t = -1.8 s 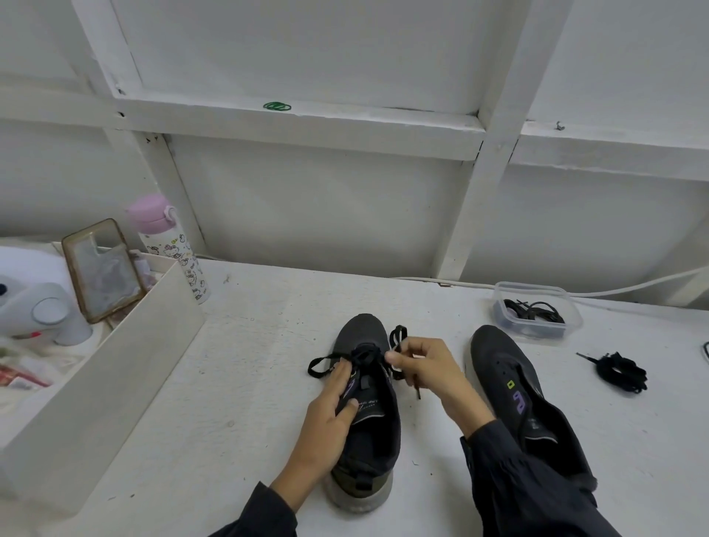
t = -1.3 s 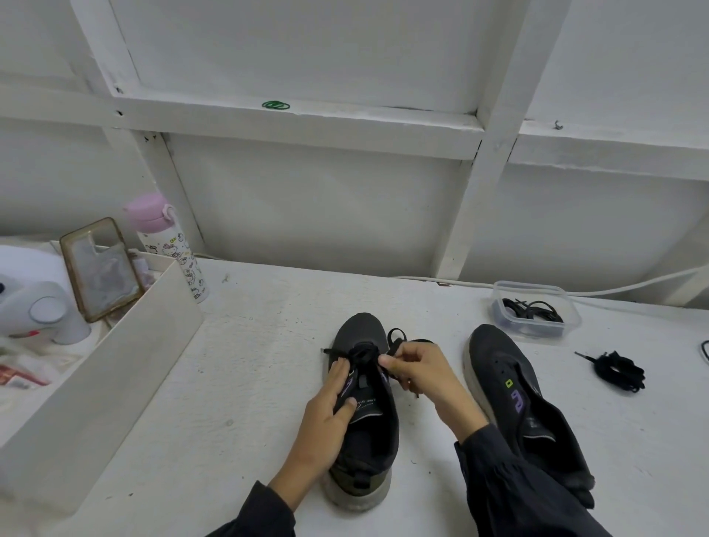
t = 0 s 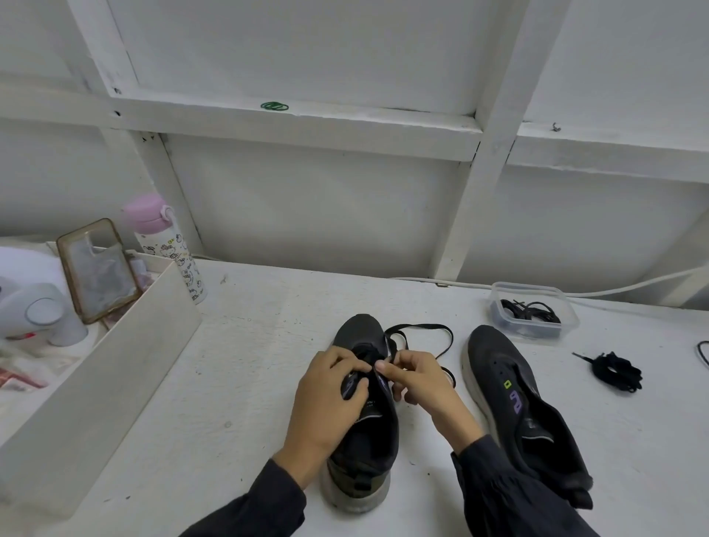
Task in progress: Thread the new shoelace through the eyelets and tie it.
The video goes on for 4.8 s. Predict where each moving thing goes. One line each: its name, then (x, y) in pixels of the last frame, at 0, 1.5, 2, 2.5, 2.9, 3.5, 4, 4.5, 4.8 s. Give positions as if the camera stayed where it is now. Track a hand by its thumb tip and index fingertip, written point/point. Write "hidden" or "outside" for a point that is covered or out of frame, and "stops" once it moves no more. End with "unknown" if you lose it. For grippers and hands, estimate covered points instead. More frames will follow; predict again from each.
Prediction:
black shoelace: (401, 345) (409, 356) (411, 357) (409, 355) (406, 357) (397, 354) (380, 352) stops
left hand: (367, 377)/(371, 364) (355, 369)/(353, 372) (354, 355)/(344, 359) (338, 342)/(339, 351) (333, 349)/(334, 355) (324, 343)/(326, 351) (318, 340)/(322, 349) (314, 338)/(317, 346) (348, 361)/(342, 361)
right hand: (375, 364)/(385, 377) (372, 368)/(377, 356) (368, 378)/(381, 358) (366, 383)/(383, 358) (370, 378)/(381, 357) (362, 378)/(378, 357) (364, 383)/(378, 358) stops

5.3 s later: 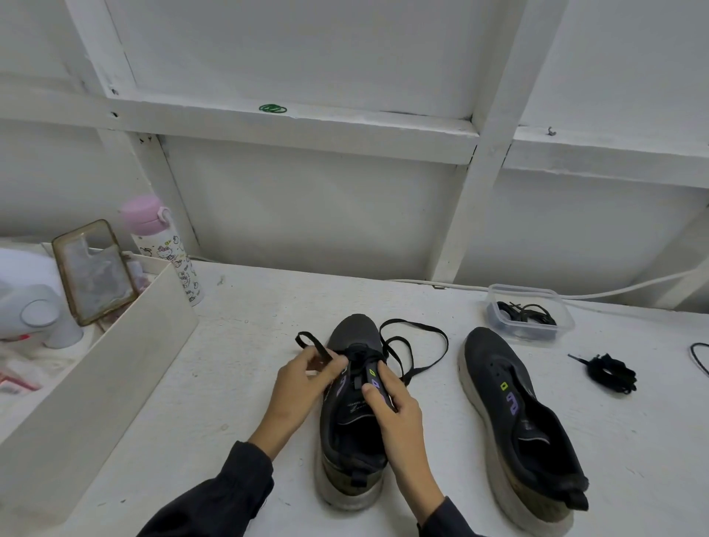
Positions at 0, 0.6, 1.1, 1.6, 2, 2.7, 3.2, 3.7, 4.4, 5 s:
black shoelace: (370, 352) (365, 353) (360, 354) (359, 353) (356, 356) (357, 354) (355, 355) (353, 354) (346, 355) (332, 358)
left hand: (340, 357)/(339, 360) (346, 361)/(340, 368) (346, 363)/(338, 370) (335, 350)/(330, 354) (317, 333)/(316, 340) (320, 336)/(319, 344) (320, 338)/(321, 341) (324, 353)/(327, 363) (333, 363)/(339, 360) (328, 360)/(333, 364)
right hand: (363, 387)/(376, 360) (364, 387)/(377, 360) (363, 388)/(377, 361) (364, 387)/(377, 360) (363, 388)/(377, 361) (364, 389)/(377, 361) (362, 390)/(379, 361) (358, 387)/(349, 372) (354, 366)/(349, 367) (344, 370)/(334, 354)

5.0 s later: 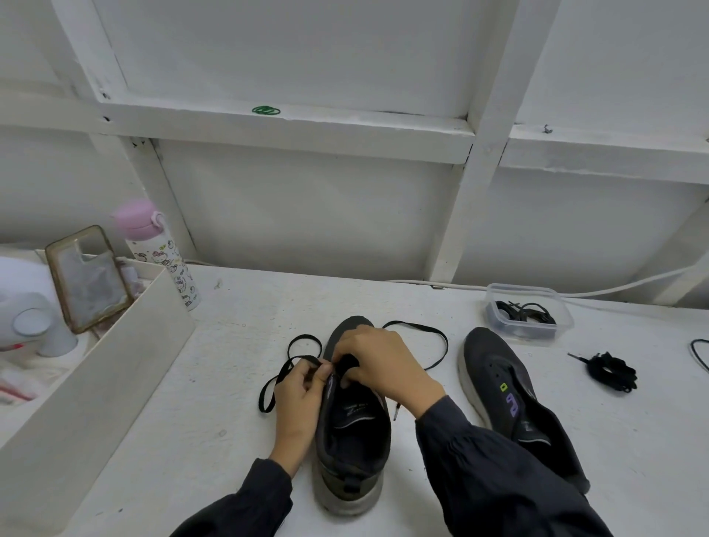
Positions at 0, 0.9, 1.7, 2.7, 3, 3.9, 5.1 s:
black shoelace: (330, 361) (355, 356) (356, 355) (362, 352) (368, 349) (379, 347) (391, 347)
left hand: (326, 363)/(331, 367) (341, 371)/(347, 365) (346, 397)/(348, 355) stops
right hand: (342, 374)/(332, 358) (377, 369)/(371, 363) (371, 347)/(376, 350) (363, 361)/(372, 363) (381, 333)/(382, 340) (405, 313)/(404, 320) (415, 309)/(416, 320)

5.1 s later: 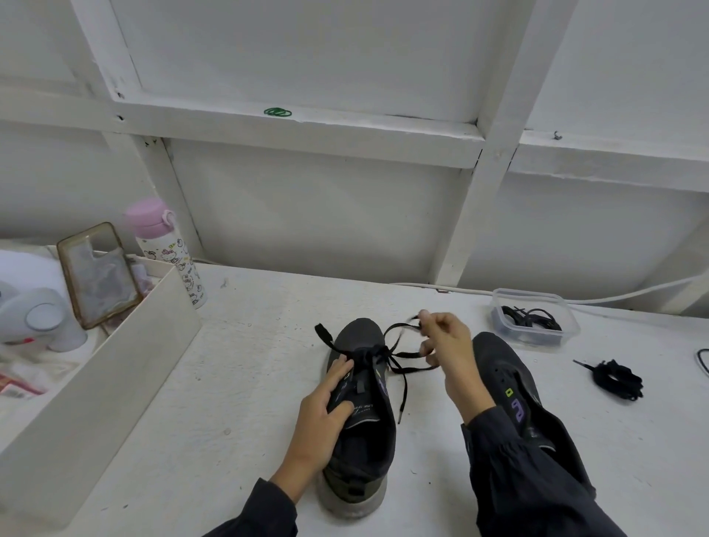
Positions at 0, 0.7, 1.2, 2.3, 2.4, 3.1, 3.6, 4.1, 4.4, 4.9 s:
black shoelace: (397, 350) (403, 338) (405, 348) (412, 336) stops
left hand: (348, 403)/(355, 360) (348, 402)/(355, 359) (348, 402)/(356, 360) (369, 361)/(375, 361) (366, 361)/(373, 363) (376, 358)/(378, 360) (350, 369)/(350, 360) (348, 340)/(343, 344) (351, 357)/(344, 361) (350, 345)/(341, 351)
right hand: (421, 312)/(422, 324) (388, 337)/(393, 355) (429, 315)/(424, 324) (382, 360)/(378, 361) (381, 364)/(377, 359) (387, 358)/(387, 364) (393, 355)/(386, 384) (367, 375)/(379, 348) (369, 380)/(381, 351) (367, 384)/(381, 352)

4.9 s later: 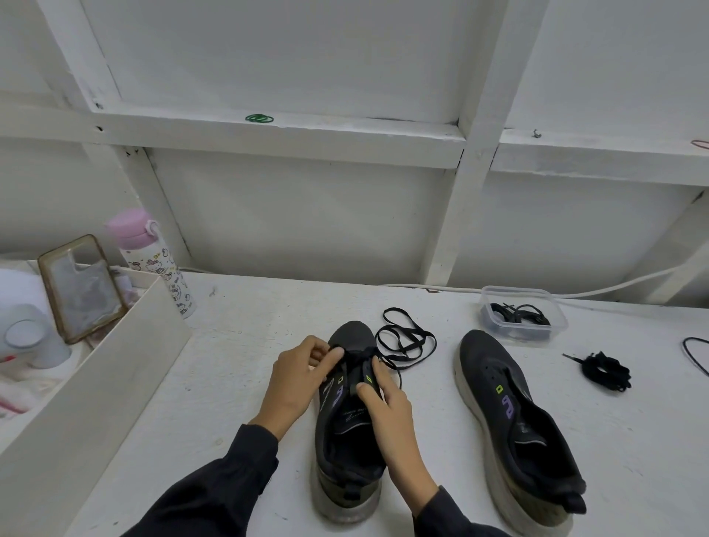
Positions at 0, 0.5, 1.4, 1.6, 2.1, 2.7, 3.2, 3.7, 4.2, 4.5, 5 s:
black shoelace: (401, 341) (394, 341) (370, 351) (375, 353) (361, 353) (355, 354) (347, 354) (343, 355) (349, 353) (351, 354) (362, 352)
left hand: (340, 349)/(332, 355) (322, 341)/(319, 350) (310, 323)/(304, 340) (339, 346)/(327, 357) (312, 319)/(307, 339) (323, 331)/(316, 350) (306, 323)/(305, 339) (310, 329)/(310, 342) (342, 359)/(342, 361) (334, 353)/(342, 359) (329, 356)/(341, 363)
right hand: (358, 387)/(372, 354) (358, 386)/(372, 354) (356, 387)/(373, 354) (360, 390)/(373, 355) (356, 388)/(369, 356) (356, 389)/(370, 355) (356, 390)/(358, 361) (359, 393)/(351, 373) (373, 357)/(369, 363) (380, 339)/(382, 333) (435, 327)/(430, 325)

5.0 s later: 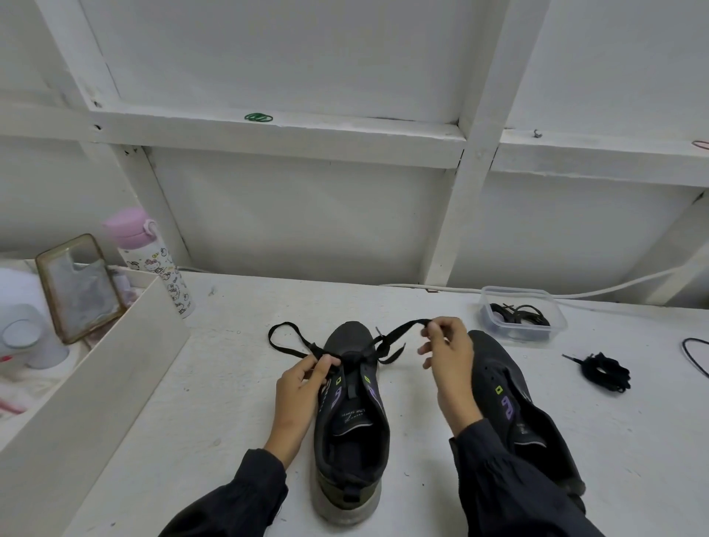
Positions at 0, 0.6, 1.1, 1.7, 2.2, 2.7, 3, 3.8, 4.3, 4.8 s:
black shoelace: (361, 352) (354, 355) (352, 354) (352, 355) (337, 356) (332, 357) (336, 355) (349, 352) stops
left hand: (328, 356)/(340, 363) (330, 361)/(332, 362) (331, 352)/(326, 360) (338, 358)/(329, 364) (330, 358)/(323, 371) (324, 357)/(318, 368) (304, 345)/(304, 363) (363, 390)/(337, 346) stops
right hand: (434, 327)/(429, 326) (354, 369)/(364, 358) (359, 380)/(371, 353) (361, 383)/(373, 355) (341, 367)/(342, 357) (342, 365)/(341, 367) (346, 360)/(346, 353) (363, 354)/(361, 354) (368, 351)/(365, 352) (369, 339)/(372, 341)

